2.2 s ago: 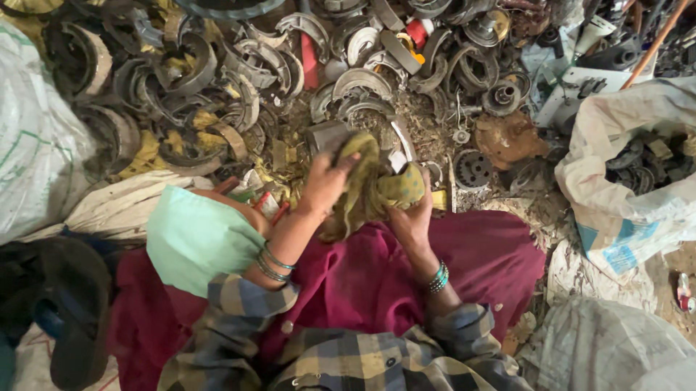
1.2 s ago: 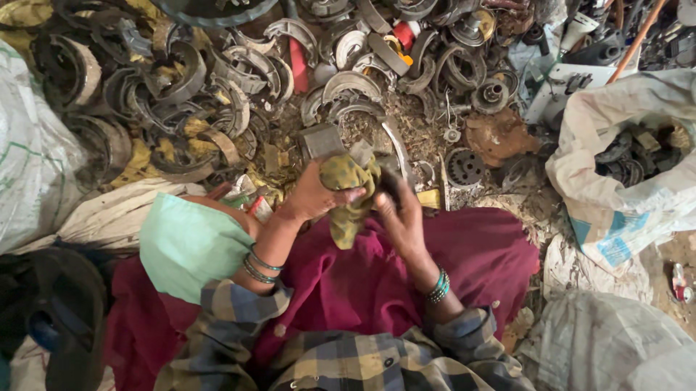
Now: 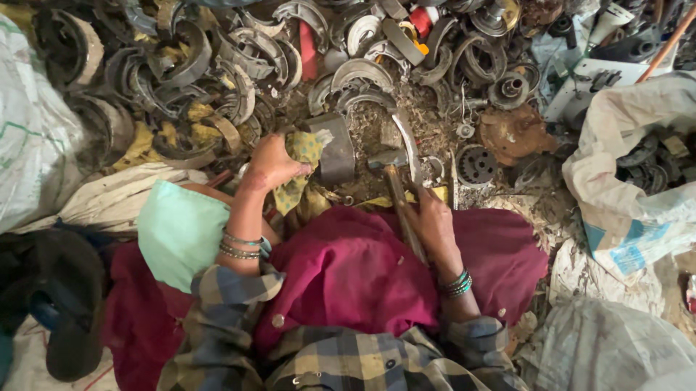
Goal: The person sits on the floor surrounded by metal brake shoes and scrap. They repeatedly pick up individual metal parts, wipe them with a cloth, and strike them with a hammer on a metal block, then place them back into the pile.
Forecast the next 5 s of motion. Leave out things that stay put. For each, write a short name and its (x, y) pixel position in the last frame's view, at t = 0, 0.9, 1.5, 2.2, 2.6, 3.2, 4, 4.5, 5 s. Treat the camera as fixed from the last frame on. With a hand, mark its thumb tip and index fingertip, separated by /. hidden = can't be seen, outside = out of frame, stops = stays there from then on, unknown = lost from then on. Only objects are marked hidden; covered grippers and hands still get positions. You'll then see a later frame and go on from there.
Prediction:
olive-yellow patterned cloth: (298, 165) (285, 147) (292, 144) (318, 151) (319, 152) (317, 155) (323, 151) (325, 147) (325, 145)
wooden-handled hammer: (403, 209) (382, 185) (382, 185) (382, 185) (398, 209) (399, 212) (324, 202) (500, 171) (481, 126)
grey metal block: (334, 150) (325, 144) (341, 141) (345, 141) (349, 148) stops
curved metal brake shoe: (322, 138) (301, 120) (311, 125) (336, 142) (333, 143) (331, 146) (335, 142) stops
left hand: (311, 170)/(298, 140) (296, 155)/(275, 130) (299, 157)/(282, 127) (320, 169)/(311, 135) (324, 168)/(312, 140) (321, 169)/(309, 141) (322, 163)/(312, 143) (315, 159)/(314, 152) (313, 159)/(313, 150)
right hand: (401, 202)/(412, 188) (319, 175)/(348, 127) (346, 168)/(358, 112) (336, 176)/(366, 124) (405, 210)/(408, 213) (396, 208)/(397, 211) (365, 199)/(381, 185) (438, 179)/(449, 160) (486, 151)/(497, 127)

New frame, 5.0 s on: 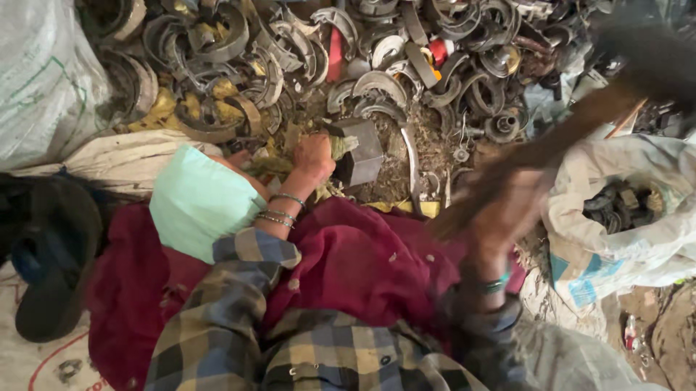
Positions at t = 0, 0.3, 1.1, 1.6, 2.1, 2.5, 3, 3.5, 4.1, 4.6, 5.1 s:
olive-yellow patterned cloth: (337, 149) (337, 152) (332, 148) (335, 149) (336, 153) (333, 158) (334, 154) (331, 153) (333, 150) (334, 164) (331, 149)
wooden-handled hammer: (565, 130) (429, 171) (405, 164) (580, 174) (598, 161) (406, 173) (535, 166) (606, 155) (533, 118) (394, 170) (462, 150)
curved metal brake shoe: (349, 143) (350, 147) (345, 145) (349, 145) (348, 147) (344, 152) (345, 149) (343, 147) (343, 145) (344, 159) (344, 145)
right hand: (518, 167)/(525, 149) (407, 185)/(419, 174) (409, 185)/(412, 191) (500, 169)/(524, 150) (542, 180)/(545, 161) (403, 197)/(410, 195) (427, 181)/(425, 170) (624, 148)/(623, 133) (502, 153)/(493, 150) (394, 190)/(400, 195) (455, 180)/(440, 185)

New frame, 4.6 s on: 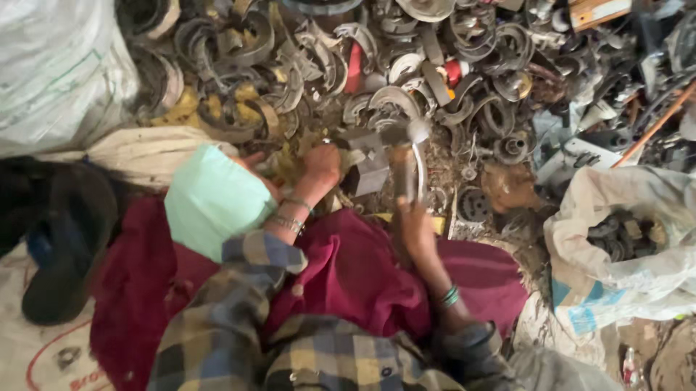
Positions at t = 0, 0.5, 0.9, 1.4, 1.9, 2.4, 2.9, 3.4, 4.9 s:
olive-yellow patterned cloth: (344, 161) (342, 146) (331, 141) (336, 126) (337, 124) (345, 145) (343, 165) (352, 181) (338, 218)
wooden-handled hammer: (407, 174) (481, 161) (410, 223) (416, 234) stops
curved metal brake shoe: (355, 156) (357, 143) (353, 122) (355, 115) (355, 114) (369, 148) (523, 201) hidden hidden
dark curved metal brake shoe: (254, 48) (254, 48) (254, 48) (254, 48) (254, 48) (254, 48) hidden hidden (271, 38)
left hand: (331, 156)/(330, 152) (329, 154)/(328, 147) (336, 143)/(325, 133) (334, 137)/(325, 126) (334, 135)/(325, 121) (341, 164)/(345, 123) (345, 178)/(350, 137) (362, 198)/(367, 168) (243, 40)/(236, 22)
right hand: (404, 193)/(409, 199) (470, 189)/(453, 192) (415, 215)/(419, 223) (381, 174)/(376, 153) (420, 77)/(432, 58) (365, 159)/(374, 136) (548, 219)/(551, 213) (471, 218)/(483, 196) (345, 239)/(344, 210)

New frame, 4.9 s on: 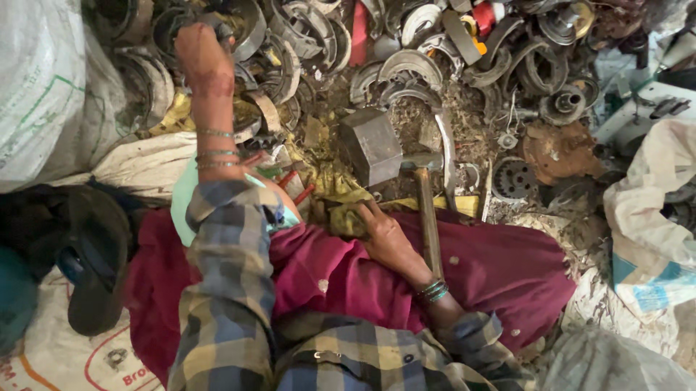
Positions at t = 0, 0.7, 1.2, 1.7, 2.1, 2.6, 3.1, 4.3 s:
olive-yellow patterned cloth: (346, 215) (347, 215) (347, 217) (386, 196) (421, 185) (478, 180) (411, 175) (386, 191)
dark curved metal brake shoe: (246, 37) (184, 30) (272, 70) (373, 129) (400, 138) (446, 170) hidden (417, 158)
left hand: (225, 42)/(214, 24) (216, 42)/(203, 37) (269, 55)/(268, 47) (379, 104)/(361, 108) (433, 144)/(414, 150) (461, 215)/(456, 147) (417, 207)/(426, 168) (368, 179)/(412, 155)
right hand: (356, 236)/(351, 207) (352, 239)/(355, 207) (352, 240)/(356, 205) (381, 212)/(415, 186) (402, 193)/(457, 163) (463, 190)/(495, 177) (386, 218)/(417, 186) (402, 237)/(399, 230)

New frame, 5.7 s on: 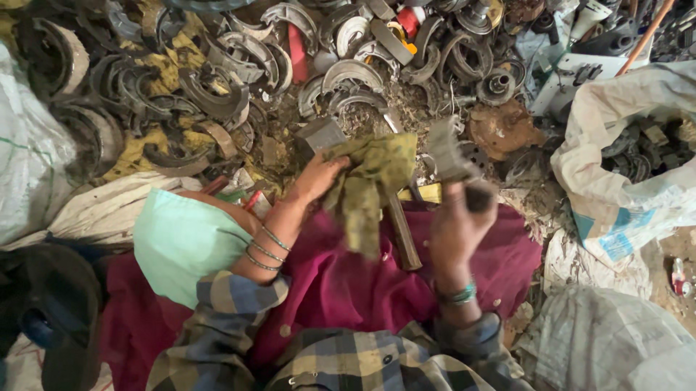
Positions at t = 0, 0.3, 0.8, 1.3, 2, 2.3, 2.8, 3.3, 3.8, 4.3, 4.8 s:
olive-yellow patterned cloth: (372, 179) (363, 171) (366, 165) (357, 186) (344, 184) (303, 176) (305, 171) (310, 166) (311, 162) (311, 170) (311, 171)
wooden-handled hammer: (399, 223) (399, 223) (399, 223) (399, 223) (399, 223) (399, 223) (399, 223) (399, 223) (399, 223) (388, 214) (385, 203)
grey metal block: (321, 138) (321, 138) (321, 138) (321, 138) (321, 138) (321, 138) (330, 140) (343, 145) (339, 150) stops
dark curved metal brake shoe: (455, 163) (379, 160) (392, 154) (376, 164) (378, 164) (300, 142) (316, 143) (333, 140) (327, 144) (313, 144) (313, 144)
left hand: (349, 159)/(361, 147) (334, 161)/(352, 152) (334, 169)/(353, 156) (360, 201)/(364, 145) (363, 205)/(358, 147) (298, 168)/(277, 134) (320, 168)/(301, 142) (332, 163)/(313, 119) (310, 171)/(303, 129) (306, 168)/(298, 128) (299, 166)/(299, 129)
right hand: (452, 186)/(458, 182) (388, 205)/(384, 209) (394, 199)/(392, 200) (382, 210)/(377, 211) (360, 206)/(365, 180) (376, 207)/(378, 178) (337, 136)/(338, 129) (355, 140)/(348, 145) (373, 160)/(373, 154) (395, 200)/(384, 209) (376, 218)/(386, 208)

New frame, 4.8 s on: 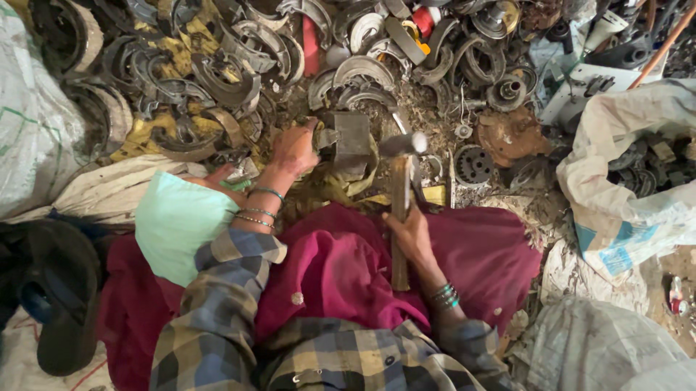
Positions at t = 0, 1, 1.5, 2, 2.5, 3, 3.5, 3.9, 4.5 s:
wooden-handled hammer: (400, 195) (433, 137) (407, 140) (362, 173) (404, 142) (506, 130) (424, 145) (401, 144) (511, 137)
right hand: (385, 213)/(395, 204) (430, 183)/(437, 166) (432, 177)/(430, 166) (384, 180)/(392, 180) (398, 158)/(406, 146) (507, 140)/(508, 118) (446, 166)/(440, 166) (408, 171)/(415, 171) (455, 129)/(476, 116)

